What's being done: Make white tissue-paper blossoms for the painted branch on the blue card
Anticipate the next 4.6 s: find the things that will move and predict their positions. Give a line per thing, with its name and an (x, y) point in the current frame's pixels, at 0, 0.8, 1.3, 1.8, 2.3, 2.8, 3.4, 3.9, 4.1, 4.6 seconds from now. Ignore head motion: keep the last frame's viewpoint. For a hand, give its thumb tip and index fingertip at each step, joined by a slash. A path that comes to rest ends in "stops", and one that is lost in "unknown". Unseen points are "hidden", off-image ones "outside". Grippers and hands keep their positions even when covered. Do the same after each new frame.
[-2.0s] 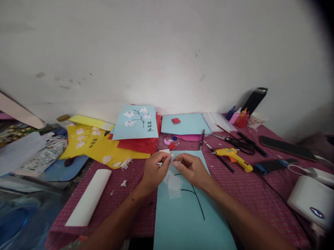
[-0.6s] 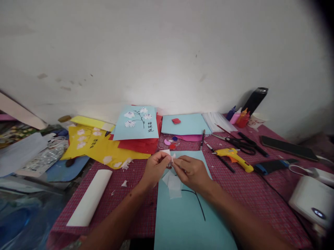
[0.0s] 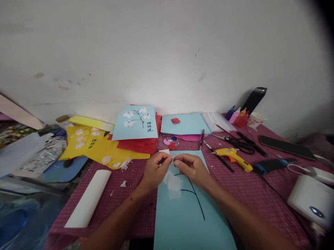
small white layered tissue square: (173, 160) (171, 160) (166, 156) (164, 156) (165, 156) (165, 157) (165, 156) (174, 163) (174, 162) (174, 159)
thin white tissue sheet: hidden hidden (176, 160) (172, 182) (172, 185) (172, 185) (172, 185) hidden hidden hidden
left hand: (171, 159)/(173, 161) (168, 155)/(169, 159) (163, 151)/(164, 154) (161, 151)/(162, 152) (170, 164)/(171, 167) (161, 161)/(164, 157) (161, 158)/(162, 161) (171, 163)/(171, 163) (173, 162)/(173, 165) (172, 161)/(171, 166)
right hand: (175, 162)/(174, 164) (177, 159)/(175, 164) (180, 158)/(181, 165) (179, 182)/(179, 183) (184, 156)/(187, 164) (184, 154)/(189, 163) (184, 155)/(187, 163) (178, 160)/(179, 164) (178, 158)/(182, 165) (176, 162)/(178, 166)

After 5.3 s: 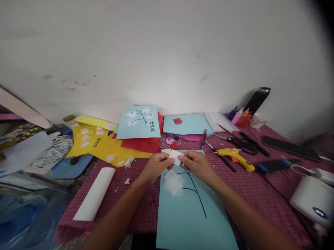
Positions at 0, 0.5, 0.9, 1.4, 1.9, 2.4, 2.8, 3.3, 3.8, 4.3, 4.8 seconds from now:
right hand: (180, 156)/(181, 164) (179, 159)/(182, 164) (180, 155)/(181, 163) (182, 158)/(182, 160) (179, 162)/(176, 160) (177, 161)/(178, 164) (177, 159)/(178, 163) stops

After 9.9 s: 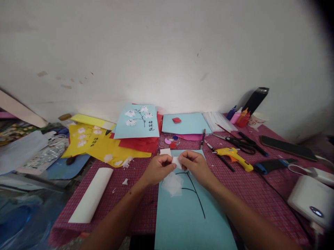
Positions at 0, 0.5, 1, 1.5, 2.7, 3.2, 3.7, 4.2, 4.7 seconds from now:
left hand: (175, 165)/(172, 169) (175, 161)/(171, 168) (174, 161)/(171, 168) (174, 161)/(170, 169) (177, 163)/(176, 162) (173, 161)/(173, 165) stops

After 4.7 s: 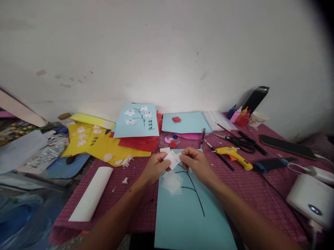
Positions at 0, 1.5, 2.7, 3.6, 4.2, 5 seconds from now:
small white layered tissue square: (172, 159) (160, 148) (172, 159) (175, 161) (174, 158) (174, 157)
thin white tissue sheet: (178, 158) (172, 175) (172, 182) hidden hidden hidden
left hand: (170, 162)/(173, 164) (160, 152)/(159, 156) (175, 163)/(169, 169) (178, 168)/(169, 172) (173, 162)/(168, 168) (172, 158)/(170, 166)
right hand: (181, 156)/(184, 159) (179, 171)/(177, 174) (176, 163)/(177, 167) (179, 161)/(181, 164) (178, 158)/(181, 165) (177, 159)/(179, 166)

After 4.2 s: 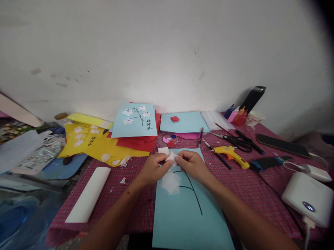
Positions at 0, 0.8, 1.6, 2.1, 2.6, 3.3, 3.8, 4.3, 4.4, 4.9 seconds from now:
small white layered tissue square: (172, 158) (172, 157) (172, 155) (171, 156) (170, 156) (170, 158) (162, 151) (163, 153) (165, 154) (172, 157)
thin white tissue sheet: hidden hidden hidden hidden hidden (181, 156) (174, 156) (169, 181) stops
left hand: (171, 161)/(165, 168) (170, 158)/(167, 166) (171, 160)/(171, 166) (170, 160)/(169, 165) (169, 161)/(170, 164) (168, 161)/(167, 165) (161, 154)/(161, 157) (160, 153)/(161, 157) (162, 155)/(164, 160) (170, 158)/(170, 162)
right hand: (176, 158)/(179, 164) (174, 158)/(177, 166) (174, 158)/(176, 166) (177, 157)/(181, 163) (176, 157)/(179, 163) (182, 151)/(184, 159) (179, 159)/(178, 162) (172, 179)/(171, 173) (173, 165)/(175, 163) (175, 157)/(180, 164)

